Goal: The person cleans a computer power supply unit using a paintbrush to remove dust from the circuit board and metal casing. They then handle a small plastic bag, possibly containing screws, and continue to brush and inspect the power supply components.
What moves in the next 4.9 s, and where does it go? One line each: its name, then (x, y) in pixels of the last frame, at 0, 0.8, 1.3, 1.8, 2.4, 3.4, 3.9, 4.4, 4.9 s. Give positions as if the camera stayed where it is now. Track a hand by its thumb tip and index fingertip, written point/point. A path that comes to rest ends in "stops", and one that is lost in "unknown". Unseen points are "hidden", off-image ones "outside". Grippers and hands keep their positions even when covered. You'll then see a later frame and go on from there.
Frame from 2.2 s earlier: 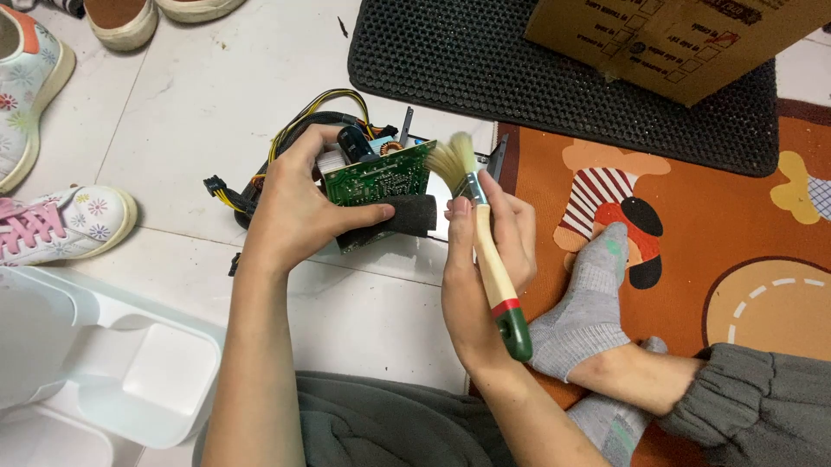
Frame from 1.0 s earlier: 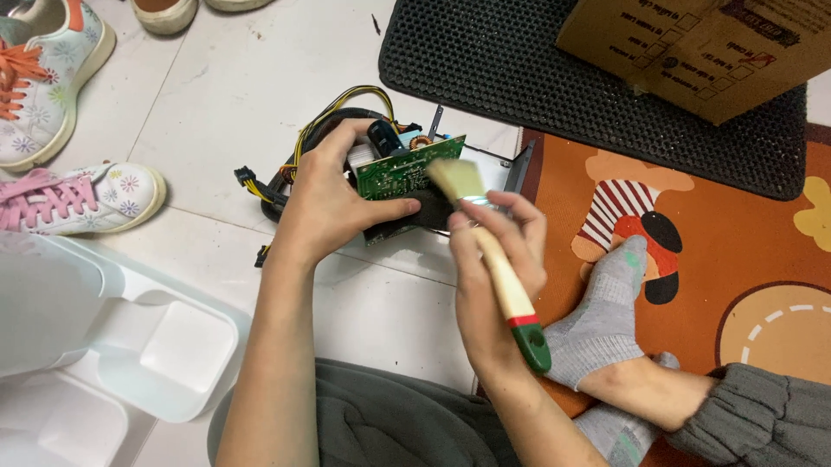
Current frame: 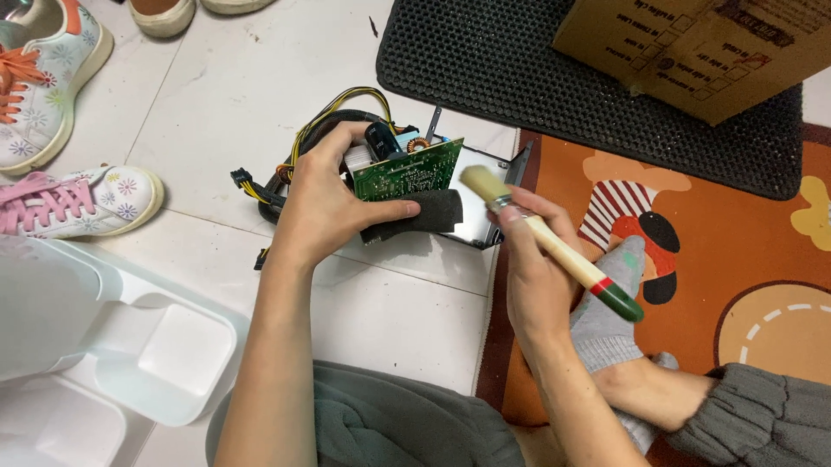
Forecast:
wooden paintbrush with green and red tip: (545, 239) (526, 220) (526, 194) (486, 222) (505, 208) (475, 219) (475, 226) (471, 239) (451, 262)
power supply circuit board with cables: (403, 179) (403, 178) (397, 175) (398, 178) (402, 171) (401, 176) (405, 173) (404, 165) (381, 150)
left hand: (419, 205)/(382, 140) (421, 213)/(387, 140) (416, 206)/(381, 132) (415, 195)/(385, 138) (415, 196)/(388, 131) (409, 207)/(382, 138) (404, 203)/(379, 141) (409, 191)/(375, 136) (392, 166)/(355, 125)
right hand: (509, 210)/(513, 198) (481, 210)/(472, 209) (482, 203)/(474, 199) (433, 234)/(432, 220) (456, 208)/(459, 216) (437, 195)/(442, 181) (432, 198)/(432, 202) (447, 214)/(432, 193) (436, 242)/(434, 227)

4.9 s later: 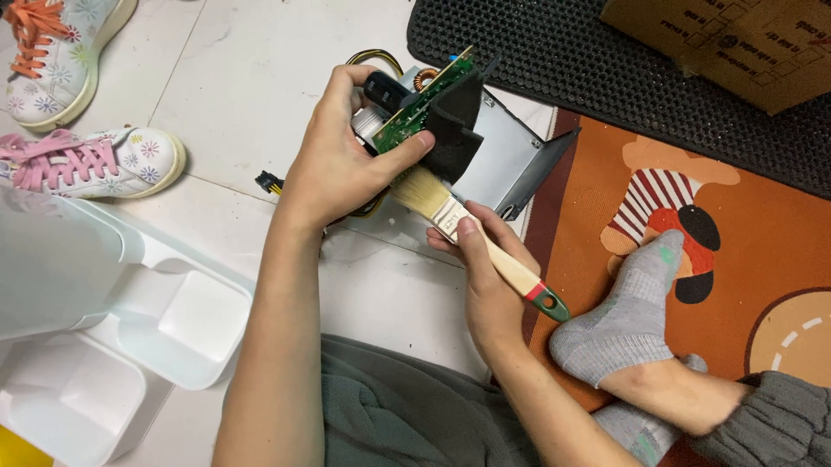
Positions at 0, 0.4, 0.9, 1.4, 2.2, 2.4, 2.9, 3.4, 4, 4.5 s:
wooden paintbrush with green and red tip: (480, 243) (496, 244) (511, 260) (550, 306) (667, 151) (591, 155) (540, 117) (591, 190) (488, 162) (461, 194)
power supply circuit board with cables: (415, 117) (423, 123) (426, 139) (440, 143) (422, 132) (422, 133) (399, 165) (419, 220) (419, 232) (422, 231)
metal power supply casing: (500, 156) (500, 156) (500, 156) (500, 156) (500, 156) (488, 166) (477, 80) (475, 115) stops
left hand: (426, 135)/(389, 88) (430, 138)/(395, 96) (420, 133)/(404, 97) (450, 151)/(421, 98) (434, 146)/(411, 95) (431, 153)/(409, 95) (410, 205)/(390, 133) (422, 264)/(419, 139) (398, 261)/(424, 157) (368, 253)/(424, 156)
right hand: (467, 221)/(464, 205) (484, 220)/(484, 205) (488, 229)/(484, 222) (519, 287)/(506, 283) (623, 155)/(599, 175) (532, 120)/(560, 147) (529, 115)/(535, 116) (588, 147)/(562, 145) (471, 162)/(468, 131) (445, 192)/(436, 167)

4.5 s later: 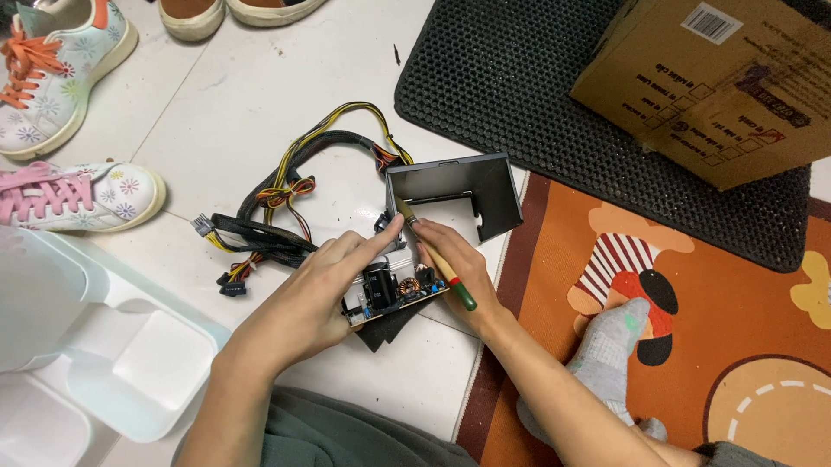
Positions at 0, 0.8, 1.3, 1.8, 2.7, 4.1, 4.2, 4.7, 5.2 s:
wooden paintbrush with green and red tip: (435, 254) (471, 242) (454, 236) (441, 237) (452, 236) (535, 274) (523, 295) (491, 345) (548, 275)
power supply circuit board with cables: (393, 292) (392, 290) (393, 290) (391, 288) (395, 289) (340, 234) (338, 237) (345, 311) (358, 316)
metal power supply casing: (453, 192) (453, 192) (453, 192) (453, 192) (453, 192) (441, 234) (433, 247) (421, 287) (413, 279)
left hand: (339, 309)/(400, 221) (344, 308)/(402, 221) (353, 313)/(403, 220) (357, 314)/(403, 220) (351, 310)/(403, 222) (311, 276)/(348, 170) (312, 276)/(356, 181) (288, 312)/(377, 257) (336, 345)/(366, 255)
right hand: (419, 251)/(412, 227) (457, 224)/(459, 207) (439, 224)/(445, 208) (424, 229)/(421, 220) (431, 228)/(428, 219) (509, 244)/(509, 249) (500, 265)/(503, 265) (477, 313)/(484, 314) (540, 247)/(543, 240)

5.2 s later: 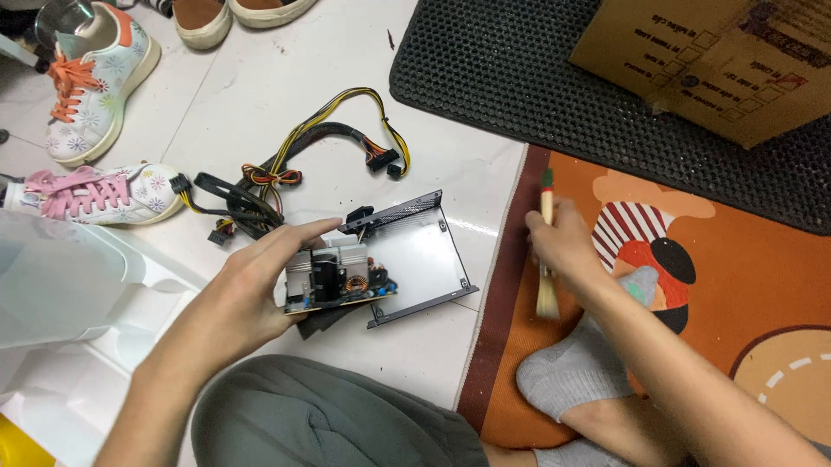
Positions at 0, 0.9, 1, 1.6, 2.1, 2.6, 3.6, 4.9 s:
wooden paintbrush with green and red tip: (547, 244) (544, 219) stops
power supply circuit board with cables: (335, 279) (394, 258) (398, 258) (409, 249) (400, 252) (391, 254) (396, 249) (392, 227)
metal power supply casing: (413, 262) (413, 262) (413, 262) (413, 262) (413, 262) (413, 262) (403, 245) (395, 235)
left hand: (319, 306)/(337, 222) (367, 291)/(365, 195) (373, 288)/(370, 199) (298, 300)/(315, 240) (319, 300)/(329, 267) (317, 299)/(317, 277) (344, 272)/(339, 232) (380, 257)/(355, 155)
right hand: (534, 216)/(540, 209) (372, 206)/(402, 225) (373, 206)/(394, 226) (414, 214)/(428, 225) (429, 216)/(430, 231) (424, 213)/(425, 232) (409, 223)/(442, 207) (436, 264)/(439, 209)

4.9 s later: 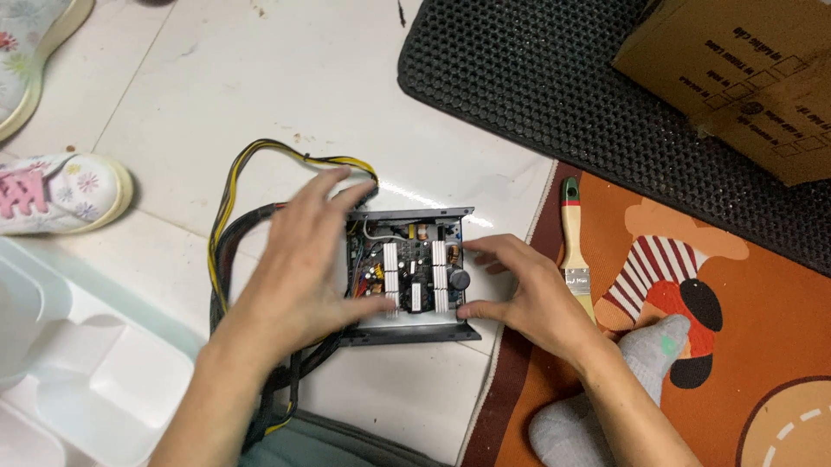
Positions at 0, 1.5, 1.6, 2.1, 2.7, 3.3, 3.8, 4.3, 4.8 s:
metal power supply casing: (409, 276) (400, 261) stops
left hand: (394, 311)/(371, 184) (397, 317)/(387, 199) (378, 315)/(368, 217) (357, 364)/(360, 273) (351, 345)/(351, 271) (350, 341)/(348, 277) (352, 338)/(335, 310) (351, 345)/(330, 310) (351, 342)/(328, 311)
right hand: (459, 316)/(464, 246) (460, 288)/(452, 255) (465, 283)/(453, 254) (464, 284)/(453, 256) (461, 281)/(449, 257) (458, 284)/(451, 258) (458, 282)/(450, 258) (456, 284)/(446, 259) (453, 292)/(449, 269)

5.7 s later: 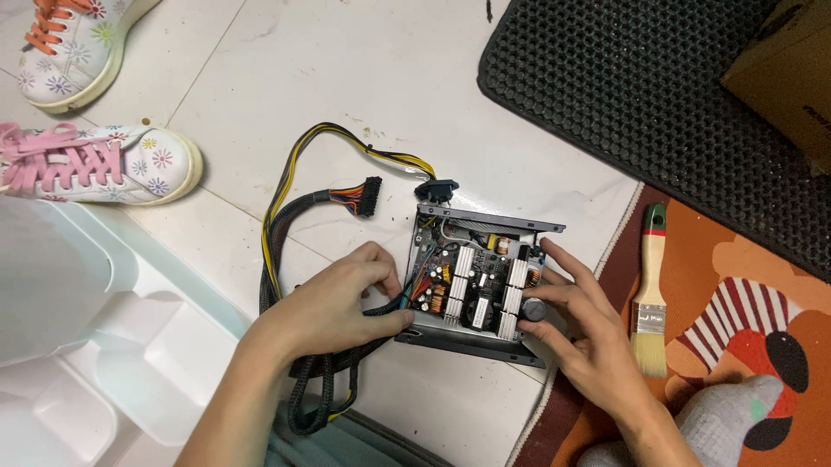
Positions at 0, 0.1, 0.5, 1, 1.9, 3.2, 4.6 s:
power supply circuit board with cables: (478, 285) (480, 284) (486, 284) (495, 276) (497, 279) (501, 284) (508, 302)
metal power supply casing: (482, 285) (482, 285) (482, 285) (482, 285) (482, 285) (482, 285) (472, 305)
left hand: (410, 319)/(388, 309) (412, 317)/(391, 311) (414, 302)/(402, 292) (412, 299)/(401, 296) (428, 306)/(384, 346) outside/(500, 402) (451, 401)/(423, 350)
right hand: (525, 325)/(521, 296) (526, 325)/(524, 295) (531, 333)/(533, 301) (544, 312)/(542, 284) (560, 269)/(537, 253) (559, 252)/(564, 229) (557, 293)/(562, 270)

